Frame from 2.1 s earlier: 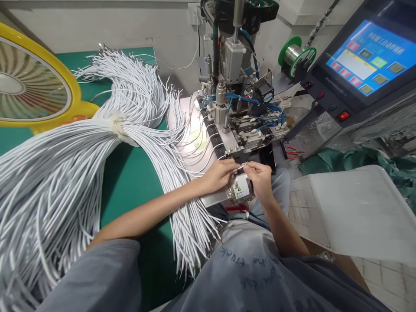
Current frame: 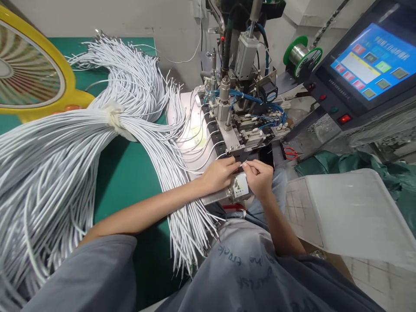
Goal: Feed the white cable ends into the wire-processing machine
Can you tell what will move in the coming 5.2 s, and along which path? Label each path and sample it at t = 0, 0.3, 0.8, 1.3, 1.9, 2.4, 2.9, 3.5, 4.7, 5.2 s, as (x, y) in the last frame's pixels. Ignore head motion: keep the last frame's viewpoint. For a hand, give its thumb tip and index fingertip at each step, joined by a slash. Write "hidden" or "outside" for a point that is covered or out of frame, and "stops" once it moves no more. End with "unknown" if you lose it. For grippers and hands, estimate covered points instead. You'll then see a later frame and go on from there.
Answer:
white cable: (240, 165) (240, 167) (240, 162) (237, 160) (234, 160) (223, 161) (220, 159) (217, 152) stops
white cable: hidden hidden hidden hidden hidden hidden (202, 198) (240, 171) (239, 164) (239, 165)
left hand: (234, 168)/(240, 166) (233, 168)/(238, 169) (227, 168)/(234, 165) (223, 169)/(236, 163) (226, 169)/(236, 163) (217, 164)/(218, 168) (215, 161)/(215, 164) (242, 170)/(242, 162) (236, 165)/(241, 166) (238, 169)/(239, 171)
right hand: (244, 164)/(241, 171) (244, 165)/(243, 171) (244, 162)/(242, 163) (240, 161)/(240, 164) (238, 160)/(239, 162) (251, 162)/(249, 168) (204, 205)/(201, 199) (240, 174)/(241, 170) (243, 162)/(240, 166) (242, 162)/(240, 167)

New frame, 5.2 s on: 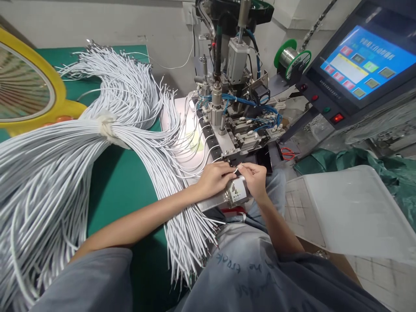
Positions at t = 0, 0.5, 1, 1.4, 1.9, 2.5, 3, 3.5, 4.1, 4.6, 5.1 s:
white cable: (235, 170) (233, 167) (233, 167) (232, 167) (227, 163) (217, 162) (217, 163) (213, 160) stops
white cable: hidden hidden hidden hidden hidden hidden (196, 200) (231, 192) (237, 171) stops
left hand: (235, 173)/(236, 175) (227, 172)/(231, 168) (223, 172)/(232, 168) (223, 172)/(231, 168) (220, 173)/(223, 175) (214, 166)/(215, 166) (218, 165)/(214, 170) (242, 181)/(245, 177) (233, 170)/(239, 172) (228, 171)/(240, 174) (232, 172)/(237, 173)
right hand: (239, 166)/(237, 171) (238, 165)/(237, 168) (236, 166)/(237, 168) (235, 164)/(235, 166) (233, 163)/(239, 170) (221, 194)/(217, 194) (195, 201)/(196, 206) unknown

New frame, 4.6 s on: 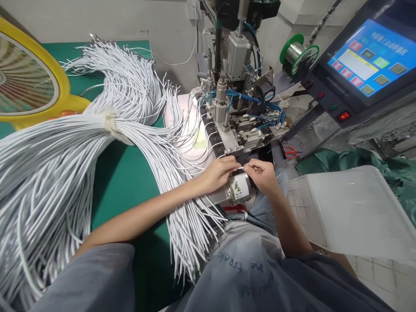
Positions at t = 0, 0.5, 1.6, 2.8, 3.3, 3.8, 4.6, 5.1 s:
white cable: (242, 168) (241, 167) (236, 164) (235, 164) (227, 170) (216, 161) (215, 155) (216, 152)
white cable: hidden hidden hidden hidden hidden hidden (195, 191) (233, 178)
left hand: (232, 168)/(243, 171) (235, 169)/(240, 170) (227, 169)/(234, 164) (226, 170)/(234, 165) (219, 175)/(219, 177) (208, 167)/(214, 159) (213, 160)/(213, 159) (241, 172)/(242, 174)
right hand: (244, 168)/(244, 173) (245, 165)/(241, 173) (240, 164)/(240, 166) (237, 162)/(239, 165) (233, 163)/(238, 170) (213, 191)/(209, 196) (197, 195)/(198, 192) unknown

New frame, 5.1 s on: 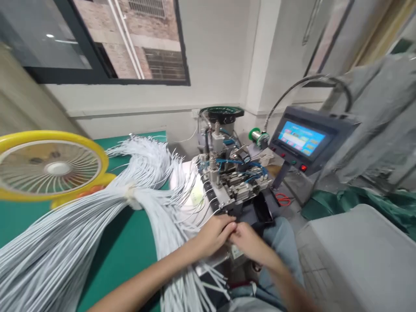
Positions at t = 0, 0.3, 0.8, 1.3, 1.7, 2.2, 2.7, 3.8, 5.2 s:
white cable: (233, 227) (233, 215) (237, 210) (237, 216) (237, 214) (236, 214) (235, 215) (237, 214) (220, 208)
left hand: (238, 220)/(241, 223) (231, 217)/(234, 219) (235, 214)/(239, 215) (235, 215)/(240, 217) (234, 216)/(239, 218) (236, 218)/(239, 221) (235, 216)/(237, 219) (230, 219)/(237, 216) (216, 218)/(220, 217)

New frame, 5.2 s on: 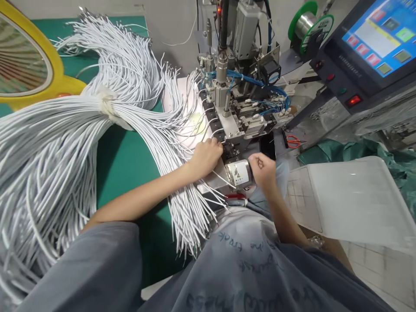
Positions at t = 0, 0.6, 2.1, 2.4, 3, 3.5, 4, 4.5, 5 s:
left hand: (212, 152)/(216, 152) (239, 159)/(239, 159) (235, 157)/(233, 162) (234, 155)/(233, 158) (231, 155)/(234, 158) (229, 154)/(234, 156) (226, 155)/(234, 154) stops
right hand: (248, 159)/(246, 165) (241, 163)/(238, 165) (240, 154)/(236, 158) (243, 153)/(243, 162) (244, 149)/(240, 153) (239, 150)/(239, 154) (239, 150)/(239, 153) (243, 152)/(238, 151) (242, 152)/(237, 151)

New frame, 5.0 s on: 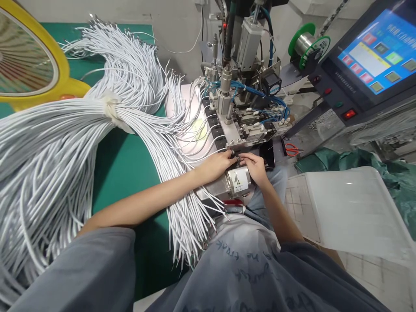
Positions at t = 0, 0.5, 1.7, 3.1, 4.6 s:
white cable: (237, 158) (236, 159) (208, 161) stops
bunch of white cable ends: (177, 100) (177, 100) (174, 105) (177, 101) (156, 78)
left hand: (227, 161)/(235, 160) (227, 163)/(235, 161) (197, 116)/(192, 112) (195, 102)/(189, 101) (152, 40)/(167, 52)
right hand: (244, 158)/(238, 157) (238, 156)/(240, 161) (228, 170)/(226, 174) (230, 170)/(226, 173) (225, 174)/(222, 178)

